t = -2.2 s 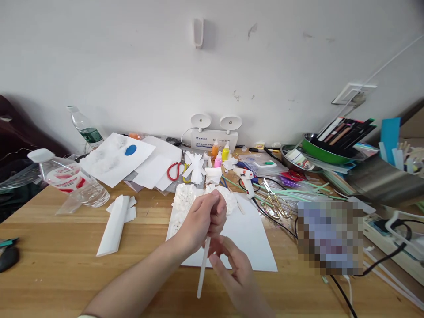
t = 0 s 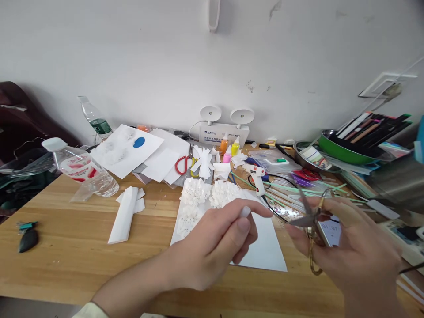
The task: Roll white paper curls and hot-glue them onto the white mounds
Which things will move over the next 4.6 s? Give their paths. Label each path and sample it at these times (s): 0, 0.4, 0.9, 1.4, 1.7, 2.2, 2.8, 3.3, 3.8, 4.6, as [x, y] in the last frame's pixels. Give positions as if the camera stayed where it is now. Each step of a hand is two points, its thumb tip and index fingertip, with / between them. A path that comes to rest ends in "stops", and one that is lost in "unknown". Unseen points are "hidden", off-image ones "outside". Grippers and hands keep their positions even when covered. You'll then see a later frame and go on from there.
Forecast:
gold-handled scissors: [313, 221] [284, 219] [279, 217] [283, 216] [303, 215] [288, 184] [287, 199] [301, 208] stops
long translucent glue stick: [242, 216] [191, 306] [192, 305] [189, 306] [189, 298] [199, 282] [210, 265] [271, 253] [282, 224] [292, 196]
white hot glue gun: [256, 175] [256, 175] [256, 175] [256, 175] [256, 175] [256, 175] [256, 175] [256, 175] [256, 175] [274, 174]
left hand: [245, 217]/[269, 218] [251, 220]/[252, 242] [253, 223]/[241, 251] [253, 222]/[242, 245] [252, 216]/[266, 222] [248, 218]/[222, 248] [240, 193]/[236, 218] [238, 191]/[239, 196] [259, 214]/[259, 207] [252, 202]/[257, 200]
right hand: [284, 220]/[305, 202] [275, 218]/[288, 210] [278, 219]/[281, 215] [284, 216]/[292, 223] [281, 202]/[300, 206] [284, 186]/[291, 191] [285, 193]/[291, 198] [256, 238]/[251, 219] unknown

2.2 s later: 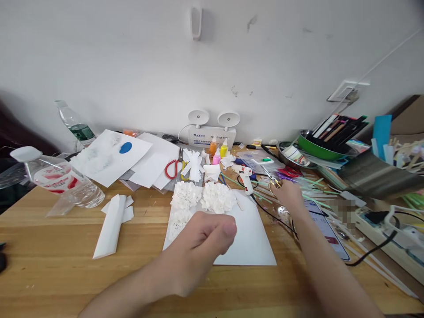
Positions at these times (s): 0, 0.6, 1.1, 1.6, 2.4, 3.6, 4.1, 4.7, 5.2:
gold-handled scissors: [274, 182] [274, 197] [284, 208] stops
long translucent glue stick: [189, 287] [200, 269] [259, 250] [268, 221] [276, 194] [351, 210] [358, 203] [352, 207] [355, 211]
white hot glue gun: [244, 176] [244, 176] [244, 176] [244, 176] [259, 174] [245, 195] [246, 193] [246, 191] [248, 194]
left hand: [234, 219]/[212, 250] [227, 194]/[224, 220] [227, 192]/[227, 198] [247, 213]/[247, 207] [239, 202]/[245, 200] [251, 210]/[258, 206] [253, 209]/[255, 218] [257, 217]/[261, 220] [263, 226]/[263, 232]
right hand: [270, 184]/[277, 188] [271, 191]/[277, 195] [245, 237]/[238, 219] unknown

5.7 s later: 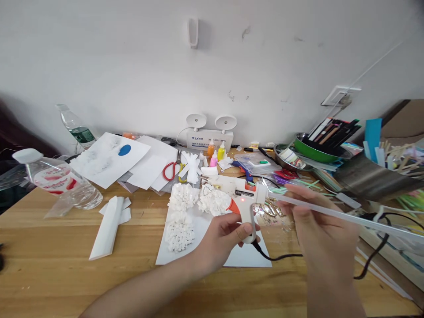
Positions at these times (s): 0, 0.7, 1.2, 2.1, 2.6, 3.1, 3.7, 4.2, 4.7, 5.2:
long translucent glue stick: [338, 215] [353, 221] [354, 228] hidden hidden hidden hidden hidden hidden hidden
white hot glue gun: [241, 194] [243, 195] [261, 194] [242, 176] stops
left hand: [255, 223]/[259, 229] [252, 224]/[262, 231] [269, 224]/[272, 230] [222, 254]/[220, 280] [212, 248]/[249, 255] [188, 254]/[223, 240] [188, 303]/[202, 306] unknown
right hand: [292, 202]/[291, 189] [290, 198]/[287, 206] [261, 213]/[261, 208] [241, 184]/[245, 184] [228, 262]/[219, 253] [203, 285]/[191, 267] [193, 180]/[190, 176] [180, 176]/[180, 169] unknown

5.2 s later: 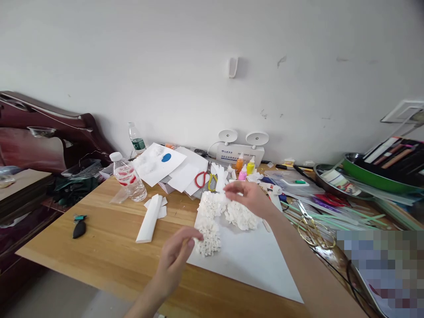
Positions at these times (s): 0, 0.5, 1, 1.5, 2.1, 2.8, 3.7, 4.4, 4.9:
small white paper strip: [227, 189] [246, 219] [232, 227] [232, 229] [233, 226] [231, 226] [231, 227] [232, 227] [234, 227]
left hand: [192, 238]/[203, 239] [257, 228]/[258, 222] [236, 226]/[237, 227] [233, 229]/[234, 232] [232, 225]/[233, 230] [232, 227]/[236, 228] [232, 226]/[234, 229] [233, 227]/[239, 226] [231, 230]/[241, 222]
right hand: [226, 194]/[223, 191] [252, 223]/[250, 221] [239, 227]/[239, 229] [238, 227]/[239, 231] [238, 228]/[240, 232] [237, 228]/[237, 230] [237, 229]/[238, 232] [238, 227]/[238, 231] [237, 227]/[237, 227]

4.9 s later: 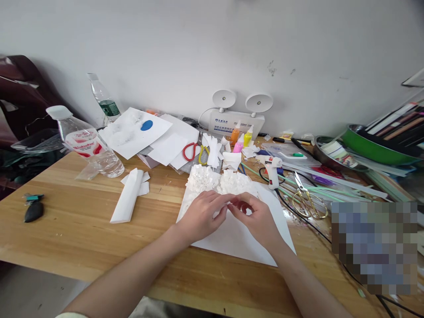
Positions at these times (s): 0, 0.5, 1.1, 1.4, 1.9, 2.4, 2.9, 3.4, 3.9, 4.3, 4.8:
left hand: [224, 208]/[236, 198] [225, 206]/[231, 196] [226, 207]/[231, 197] [228, 205]/[229, 194] [227, 205]/[228, 204] [228, 204]/[229, 207] [225, 204]/[227, 204] [225, 204]/[231, 204] [227, 209]/[236, 195] [226, 204]/[229, 204] [225, 202]/[227, 205]

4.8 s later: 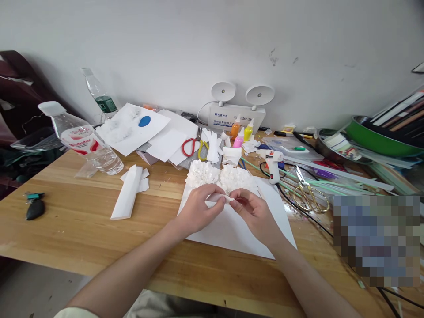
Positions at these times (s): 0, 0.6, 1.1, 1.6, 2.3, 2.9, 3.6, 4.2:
left hand: [224, 198]/[226, 200] [223, 197]/[229, 199] [226, 198]/[233, 199] [225, 200]/[233, 188] [227, 200]/[231, 191] [226, 198]/[230, 198] stops

